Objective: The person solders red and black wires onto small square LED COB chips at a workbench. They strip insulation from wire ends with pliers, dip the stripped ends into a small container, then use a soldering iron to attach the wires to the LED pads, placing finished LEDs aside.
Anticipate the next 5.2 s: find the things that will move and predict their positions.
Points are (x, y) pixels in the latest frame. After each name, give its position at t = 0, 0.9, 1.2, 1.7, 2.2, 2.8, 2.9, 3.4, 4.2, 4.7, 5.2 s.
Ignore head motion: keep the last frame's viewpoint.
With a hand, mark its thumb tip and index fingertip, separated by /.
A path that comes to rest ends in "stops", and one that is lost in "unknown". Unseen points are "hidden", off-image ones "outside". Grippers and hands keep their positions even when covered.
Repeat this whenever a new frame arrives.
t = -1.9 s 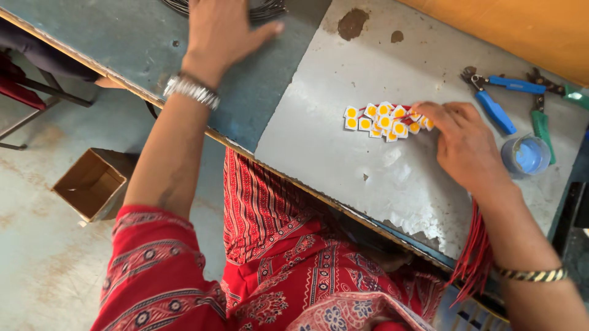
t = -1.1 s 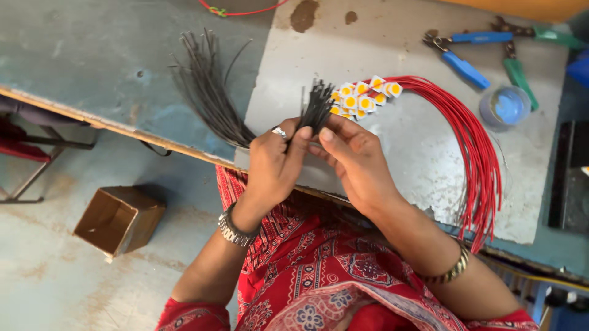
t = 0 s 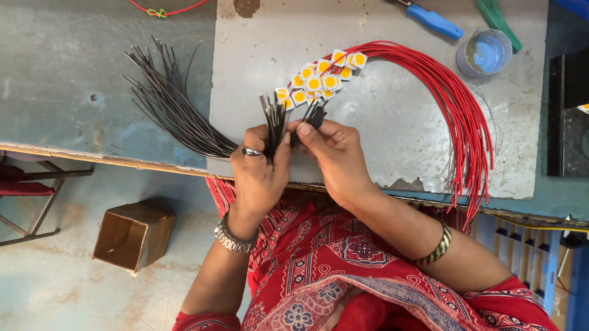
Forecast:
black wire bundle with red band: (217, 143) (211, 143) (209, 143) (177, 126) (123, 128) stops
small bunch of black wires: (296, 134) (290, 137) (293, 143) (357, 160) (451, 295) (356, 215) (388, 202) (421, 202) (409, 194) stops
left hand: (283, 137)/(271, 132) (278, 135)/(276, 135) (275, 132)/(264, 131) (225, 119)/(204, 121) (239, 127)/(192, 51) (360, 234)/(361, 220) (379, 216)/(375, 226) (409, 211)/(410, 216) (416, 200)/(414, 204) (408, 198)/(401, 214) (410, 199)/(404, 217)
right hand: (303, 128)/(291, 127) (311, 114)/(297, 116) (336, 117)/(323, 117) (526, 171)/(493, 172) (582, 265)/(535, 251) (372, 199)/(357, 194) (395, 196)/(383, 184) (427, 199)/(440, 157) (420, 189)/(417, 168) (422, 189)/(442, 144) (425, 186)/(454, 146)

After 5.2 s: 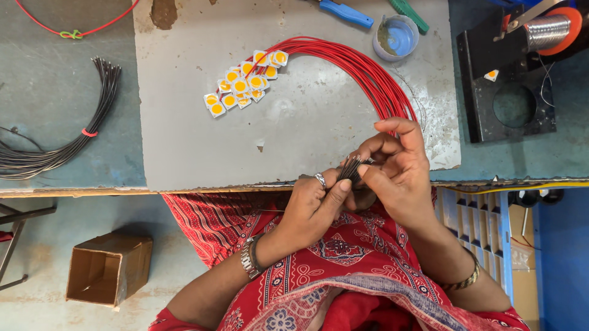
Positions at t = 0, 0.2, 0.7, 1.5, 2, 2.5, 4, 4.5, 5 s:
small bunch of black wires: (345, 175) (347, 177) (344, 174) (340, 184) (312, 171) (318, 176) (327, 179) (319, 187) (319, 188)
blue-handled cutting pliers: (338, 7) (338, 7) (338, 7) (338, 7) (368, 12) (417, 19) (404, 167) (369, 204) (363, 207)
left hand: (348, 182)/(347, 201) (349, 185)/(352, 198) (345, 183)/(348, 195) (344, 188)/(342, 199) (312, 175)/(324, 186) (322, 177)/(328, 178) (335, 181)/(339, 187) (331, 188)/(329, 188) (333, 188)/(331, 190)
right hand: (361, 168)/(378, 126) (364, 167)/(381, 130) (361, 175)/(375, 127) (351, 169)/(345, 158) unknown

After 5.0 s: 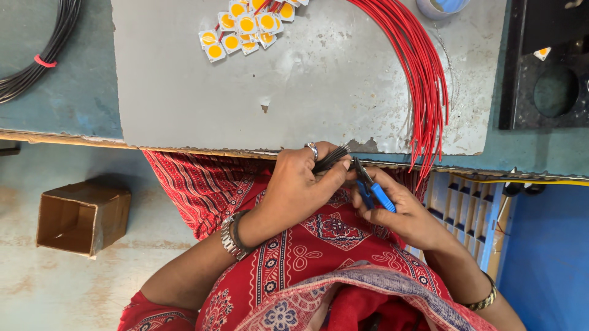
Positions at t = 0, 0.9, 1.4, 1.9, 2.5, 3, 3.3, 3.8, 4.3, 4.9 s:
blue-handled cutting pliers: (369, 187) (371, 187) (376, 187) (372, 188) (371, 187) (376, 185) (374, 188) (378, 186) (381, 187) (374, 183)
right hand: (372, 218)/(350, 180) (373, 213)/(354, 185) (383, 217)/(355, 176) (380, 214)/(353, 179) (380, 215)/(354, 183) (385, 213)/(359, 177) (384, 214)/(356, 177) (386, 214)/(359, 176) (390, 215)/(361, 175) (382, 209)/(354, 173)

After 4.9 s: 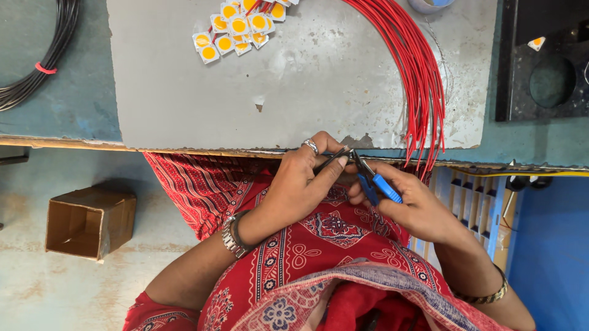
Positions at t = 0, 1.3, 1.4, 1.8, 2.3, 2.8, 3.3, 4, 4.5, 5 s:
right hand: (381, 205)/(352, 169) (383, 203)/(356, 177) (385, 205)/(357, 174) (383, 206)/(356, 174) (389, 204)/(362, 176) (382, 206)/(352, 175) (378, 206)/(353, 169) (379, 208)/(350, 172) (379, 207)/(351, 175) (379, 203)/(353, 179)

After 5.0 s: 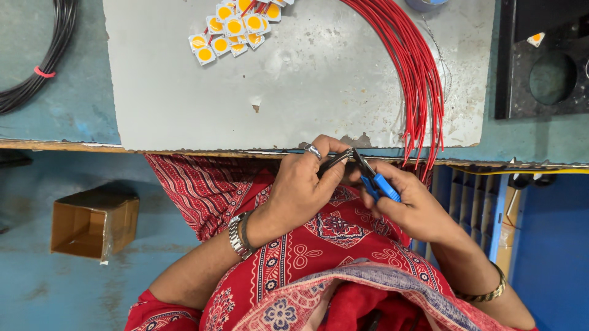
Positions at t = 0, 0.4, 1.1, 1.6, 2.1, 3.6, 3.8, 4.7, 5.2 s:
left hand: (343, 160)/(344, 151) (344, 162)/(344, 159) (347, 167)/(349, 167) (347, 168)/(349, 171) (348, 168)/(349, 170) (345, 170)/(350, 157) (343, 170)/(349, 155) stops
right hand: (380, 204)/(354, 179) (387, 209)/(357, 177) (392, 208)/(360, 176) (391, 209)/(360, 181) (390, 208)/(359, 182) (393, 205)/(361, 177) stops

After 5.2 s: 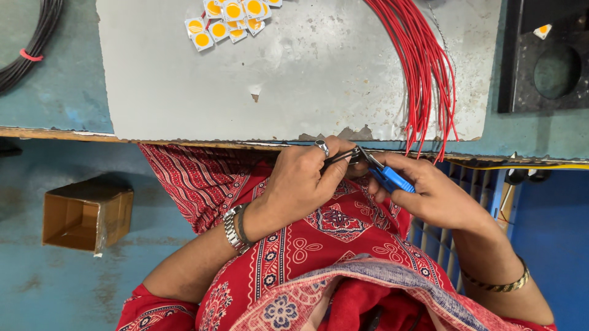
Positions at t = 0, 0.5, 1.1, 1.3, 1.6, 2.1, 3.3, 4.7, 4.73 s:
left hand: (345, 159)/(352, 145) (345, 161)/(352, 148) (343, 163)/(351, 149) (343, 163)/(351, 149) (345, 162)/(351, 148) (344, 153)/(342, 155) (346, 157)/(348, 154) (343, 157)/(341, 150) (344, 157)/(341, 149)

